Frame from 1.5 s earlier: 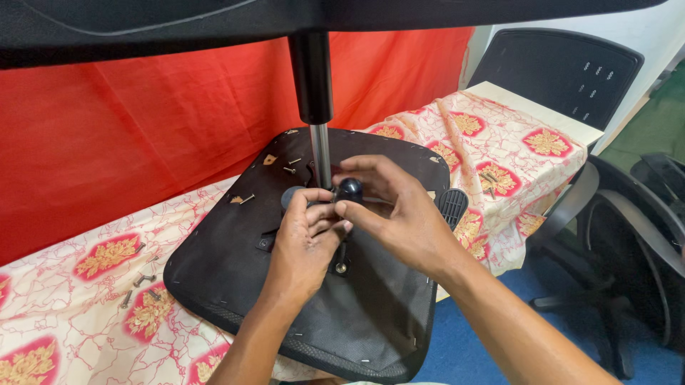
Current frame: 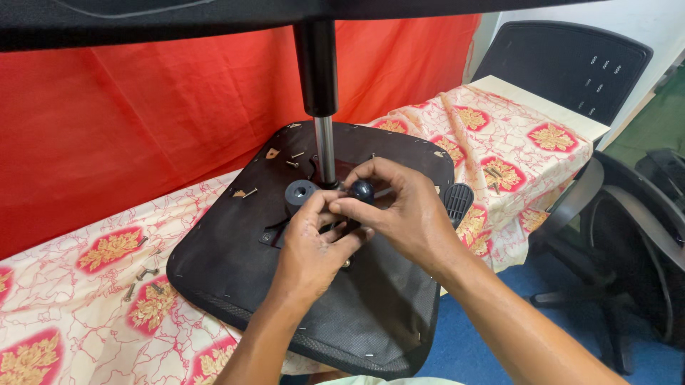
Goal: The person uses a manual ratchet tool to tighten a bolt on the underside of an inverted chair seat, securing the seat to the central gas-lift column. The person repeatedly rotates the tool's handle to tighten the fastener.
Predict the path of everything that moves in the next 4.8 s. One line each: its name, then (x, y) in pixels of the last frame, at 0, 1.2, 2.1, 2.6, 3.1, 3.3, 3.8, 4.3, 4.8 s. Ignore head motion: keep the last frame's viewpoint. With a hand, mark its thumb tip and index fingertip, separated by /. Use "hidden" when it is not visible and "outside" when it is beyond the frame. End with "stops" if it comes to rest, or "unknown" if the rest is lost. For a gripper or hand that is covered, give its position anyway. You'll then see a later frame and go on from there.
black-handled screwdriver: (360, 194) (345, 202) (349, 196) (357, 205) (365, 209) (362, 207) (362, 202) (343, 196) (346, 200)
left hand: (364, 235)/(347, 205) (353, 229)/(340, 206) (346, 226)/(333, 188) (352, 233)/(338, 185) (368, 240)/(348, 211) (362, 237)/(352, 215) (344, 214)/(341, 179) (356, 207)/(337, 191) (354, 208)/(343, 176)
right hand: (341, 203)/(349, 191) (334, 214)/(349, 190) (348, 207)/(338, 178) (353, 220)/(339, 186) (345, 223)/(365, 204) (346, 220)/(356, 201) (349, 218)/(365, 193) (335, 226)/(350, 188) (339, 230)/(346, 204)

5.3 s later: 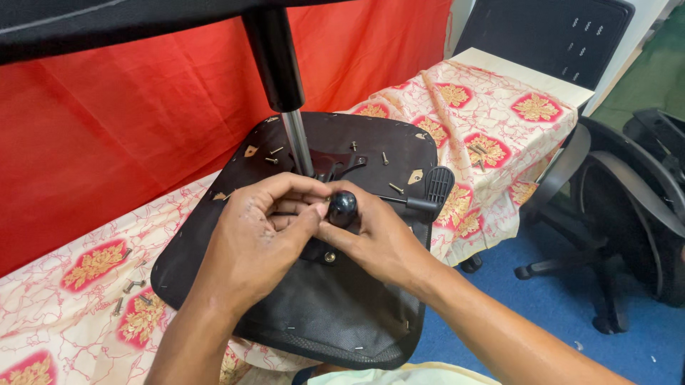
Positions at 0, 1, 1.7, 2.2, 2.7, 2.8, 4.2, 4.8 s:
black-handled screwdriver: (341, 210) (314, 205) (309, 211) (303, 205) (304, 208) (312, 208) (313, 201) (312, 212)
left hand: (327, 206)/(335, 192) (338, 220)/(302, 189) (314, 213)/(302, 204) (317, 215)/(291, 194) (320, 218)/(312, 164) (327, 219)/(301, 188) (312, 208)/(313, 176) (327, 224)/(308, 213)
right hand: (314, 225)/(315, 202) (311, 232)/(327, 212) (300, 244)/(306, 211) (303, 236)/(304, 207) (310, 235)/(307, 205) (310, 238)/(309, 210) (310, 236)/(309, 183) (310, 243)/(313, 210)

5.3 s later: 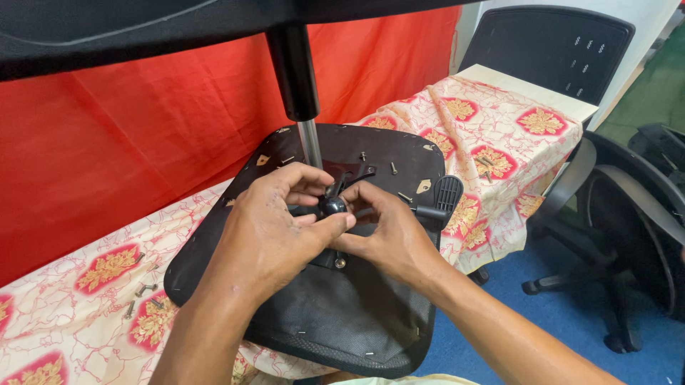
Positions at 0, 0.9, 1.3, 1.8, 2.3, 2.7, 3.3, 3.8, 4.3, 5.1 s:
left hand: (352, 216)/(331, 178) (334, 210)/(318, 207) (330, 218)/(340, 184) (356, 231)/(321, 210) (317, 221)/(335, 196) (354, 222)/(329, 205) (359, 221)/(330, 194) (317, 208)/(329, 189) (330, 213)/(319, 191) (334, 216)/(317, 194)
right hand: (327, 236)/(337, 210) (315, 245)/(336, 216) (322, 244)/(316, 214) (329, 244)/(344, 216) (335, 236)/(330, 205) (332, 241)/(348, 216) (326, 233)/(331, 196) (328, 229)/(315, 195) (323, 234)/(333, 206) (316, 235)/(320, 194)

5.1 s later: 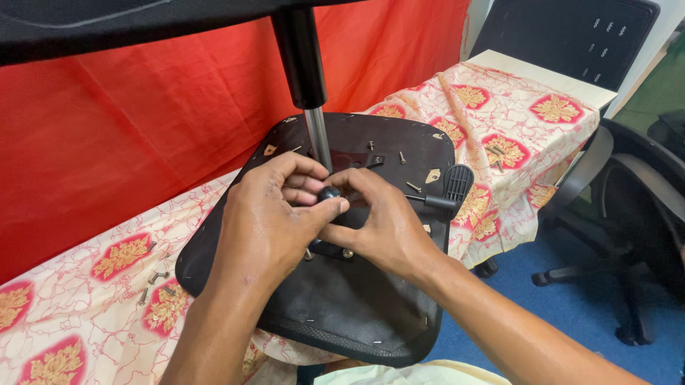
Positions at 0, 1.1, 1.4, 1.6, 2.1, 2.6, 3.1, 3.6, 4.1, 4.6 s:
black-handled screwdriver: (329, 197) (337, 198) (370, 201) (370, 196) (349, 205) (360, 184) (358, 182) (363, 182) (347, 191) (356, 197)
left hand: (339, 208)/(322, 185) (334, 204)/(342, 178) (306, 218)/(315, 184) (360, 252)/(345, 209) (360, 221)/(361, 214) (357, 221)/(356, 210) (351, 213)/(361, 198) (369, 222)/(367, 208) (356, 217)/(366, 202) (367, 221)/(362, 215)
right hand: (321, 228)/(326, 186) (321, 222)/(321, 183) (332, 215)/(347, 182) (330, 208)/(354, 201) (347, 197)/(330, 180) (343, 189)/(342, 152) (343, 181)/(349, 159) (324, 182)/(366, 171) (340, 178)/(338, 169) (340, 168)/(367, 161)

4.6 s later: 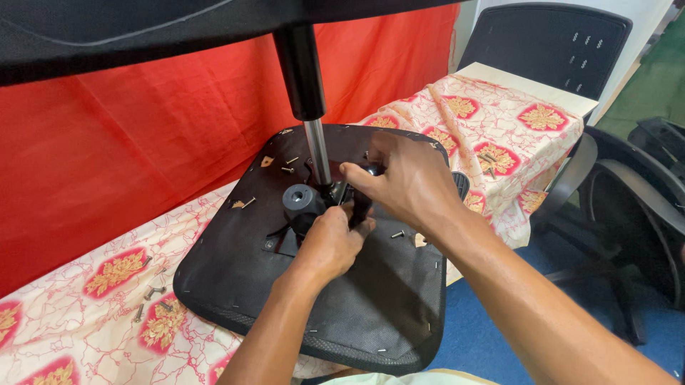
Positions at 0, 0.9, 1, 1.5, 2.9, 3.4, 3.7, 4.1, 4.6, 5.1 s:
black-handled screwdriver: (363, 198) (364, 194) (369, 189) (368, 183) (361, 206) (360, 206) (365, 215) (367, 221) (372, 217) (376, 215)
left hand: (374, 222)/(367, 216) (368, 220)/(374, 213) (365, 220)/(376, 212) (374, 218)/(376, 215) (360, 224)/(375, 212) (367, 235)/(377, 224) (371, 241)/(382, 232) (382, 238)/(378, 229) (385, 236)/(384, 233) (385, 233)/(384, 218)
right hand: (349, 169)/(375, 163) (350, 175)/(386, 172) (385, 172)/(348, 174) (353, 196)/(357, 170) (344, 197)/(392, 216) (330, 175)/(396, 217) (353, 221)/(366, 199) (343, 197)/(406, 228) (381, 247)/(377, 218) (355, 188)/(396, 221)

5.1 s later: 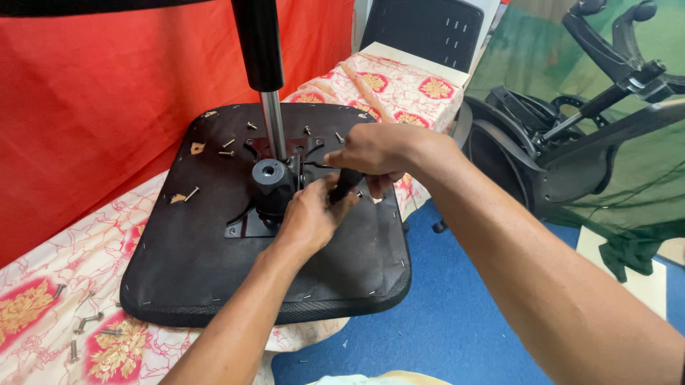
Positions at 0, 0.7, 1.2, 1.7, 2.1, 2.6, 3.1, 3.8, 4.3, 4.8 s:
black-handled screwdriver: (346, 183) (343, 178) (346, 164) (343, 165) (339, 178) (327, 171) (327, 172) (318, 176) (322, 182) (317, 170)
left hand: (355, 198)/(348, 187) (352, 194)/(349, 192) (348, 192)/(348, 190) (346, 197)/(346, 192) (347, 195)/(344, 192) (338, 190)/(330, 180) (345, 189)/(339, 185) (332, 187)/(318, 173) (326, 198)/(322, 182) (325, 204)/(331, 192)
right hand: (327, 159)/(366, 184) (323, 155)/(376, 182) (349, 165)/(356, 154) (330, 176)/(331, 144) (360, 177)/(332, 161) (301, 156)/(351, 152) (315, 162)/(299, 161) (324, 157)/(308, 144) (331, 179)/(295, 168) (306, 171)/(294, 156)

